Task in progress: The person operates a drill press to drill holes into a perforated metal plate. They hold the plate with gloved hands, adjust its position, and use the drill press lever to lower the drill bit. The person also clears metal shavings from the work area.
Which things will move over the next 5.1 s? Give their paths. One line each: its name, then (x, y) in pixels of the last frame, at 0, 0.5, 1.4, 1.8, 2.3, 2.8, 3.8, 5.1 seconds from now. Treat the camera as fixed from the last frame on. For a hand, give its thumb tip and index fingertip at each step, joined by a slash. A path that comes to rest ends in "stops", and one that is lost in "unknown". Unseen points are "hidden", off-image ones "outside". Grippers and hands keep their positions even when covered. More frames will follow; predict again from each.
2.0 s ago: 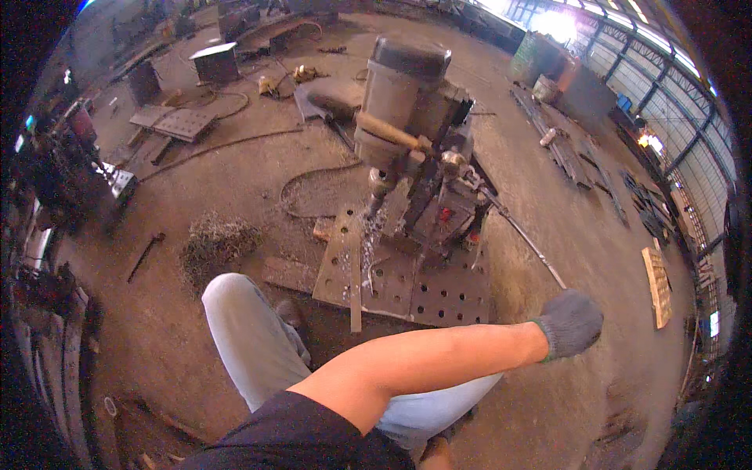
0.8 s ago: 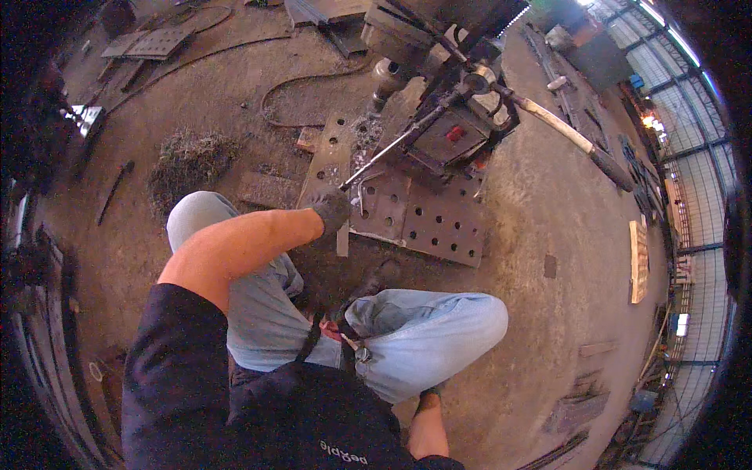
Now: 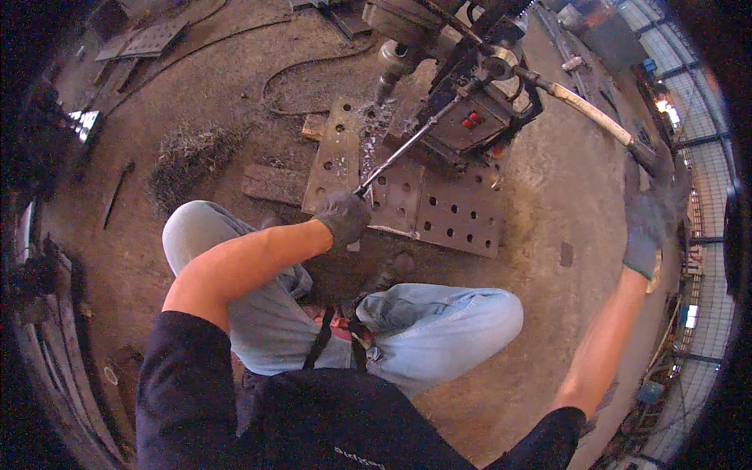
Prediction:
flat metal strip: (354, 243) (354, 243) (334, 156) (306, 103) (366, 99) (341, 90) (290, 112) (355, 112)
left hand: (351, 221)/(347, 217) (334, 167)/(318, 166) (317, 209)/(297, 201) (309, 136)/(314, 140) (346, 131)/(348, 137) (344, 128)/(350, 144) (331, 135)/(334, 143) (347, 147)/(351, 158)
right hand: (633, 159)/(654, 144) (543, 180)/(558, 193) (503, 173)/(504, 177) (502, 172)/(505, 173) (501, 171)/(505, 174) (500, 166)/(506, 170) stops

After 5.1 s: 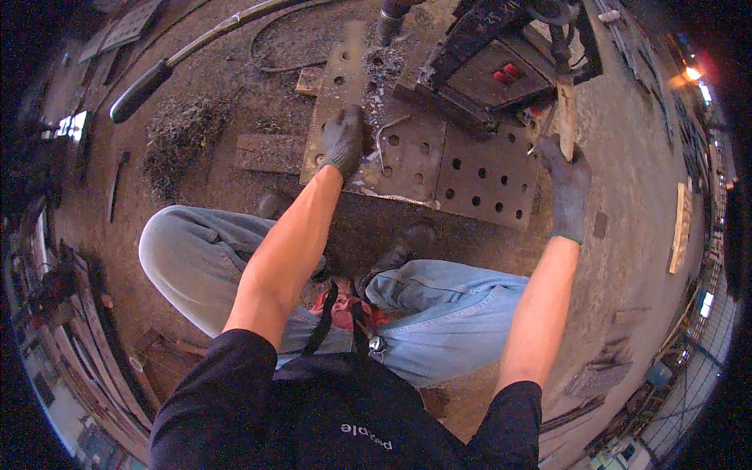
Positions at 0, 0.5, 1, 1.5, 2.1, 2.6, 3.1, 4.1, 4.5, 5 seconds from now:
three-spoke drill feed handle: (552, 9) (552, 14) (554, 17) (541, 12) (543, 9) (542, 10) (546, 23) (554, 32) (557, 36) (559, 36)
flat metal strip: (355, 68) (338, 48) (264, 75) (366, 55) (311, 109) (334, 155) (357, 202) stops
left hand: (357, 105)/(363, 117) (351, 84)/(354, 82) (339, 82)/(346, 91) (343, 82)/(342, 93) (340, 142)/(337, 153) (385, 153)/(369, 156) (356, 118)/(344, 112) (364, 69)/(358, 67) (374, 75)/(366, 61) (369, 72)/(363, 61)
right hand: (544, 138)/(551, 142) (545, 140)/(552, 143) (547, 148)/(555, 150) (540, 142)/(546, 145) (542, 146)/(548, 148) (541, 146)/(548, 146) (537, 146)/(545, 147) (541, 152)/(550, 152) stops

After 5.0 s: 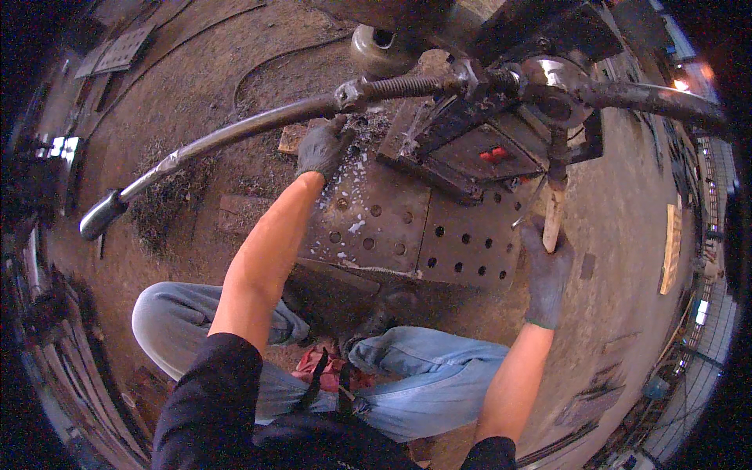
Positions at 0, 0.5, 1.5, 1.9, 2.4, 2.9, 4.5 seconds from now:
three-spoke drill feed handle: (555, 93) (555, 94) (554, 94) (559, 97) (557, 96) (553, 98) (523, 75)
left hand: (352, 133)/(345, 119) (351, 129)/(345, 124) (350, 130)/(343, 125) (350, 128)/(340, 121) (342, 127)/(329, 127) (349, 127)/(344, 131) (432, 224)/(420, 218)

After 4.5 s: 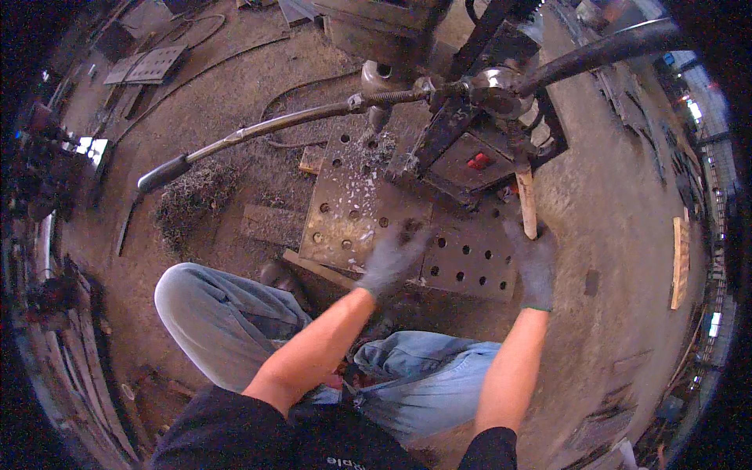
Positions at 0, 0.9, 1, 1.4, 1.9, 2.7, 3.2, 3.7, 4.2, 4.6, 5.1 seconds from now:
three-spoke drill feed handle: (502, 94) (526, 113) (525, 112) (525, 112) (525, 114) (525, 113) (526, 115) (527, 120) (520, 116) (521, 117) (513, 114)
left hand: (429, 228)/(419, 226) (353, 154)/(344, 152) (354, 149)/(345, 146) (354, 154)/(345, 143) (366, 156)/(356, 150) (355, 151)/(346, 145) (365, 154)/(361, 142) (352, 149)/(347, 147) (361, 151)/(354, 151) (362, 145)/(358, 141) (354, 148)/(350, 145)

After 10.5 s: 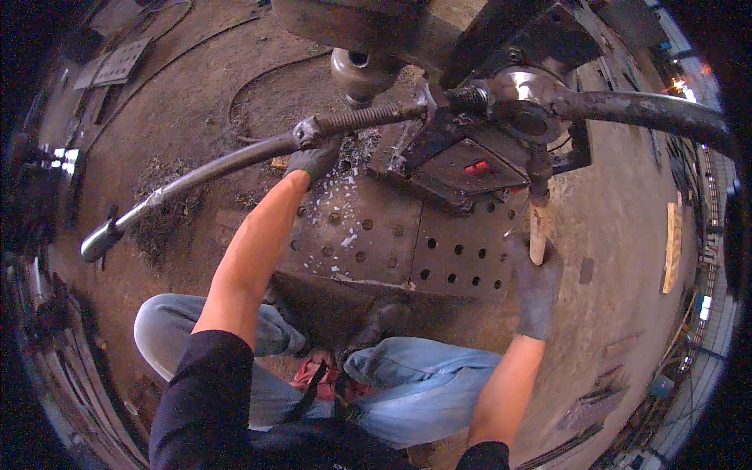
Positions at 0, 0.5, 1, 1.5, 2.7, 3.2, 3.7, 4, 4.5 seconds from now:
three-spoke drill feed handle: (526, 106) (525, 98) (523, 99) (517, 98) (511, 94) (514, 96) (518, 101) (517, 98) (525, 67)
left hand: (332, 134)/(328, 135) (325, 128)/(324, 134) (336, 141)/(322, 138) (333, 145)/(324, 139) (327, 148)/(322, 150) (333, 142)/(325, 140) (330, 131)/(328, 127) (334, 148)/(331, 140) (343, 252)/(332, 237)

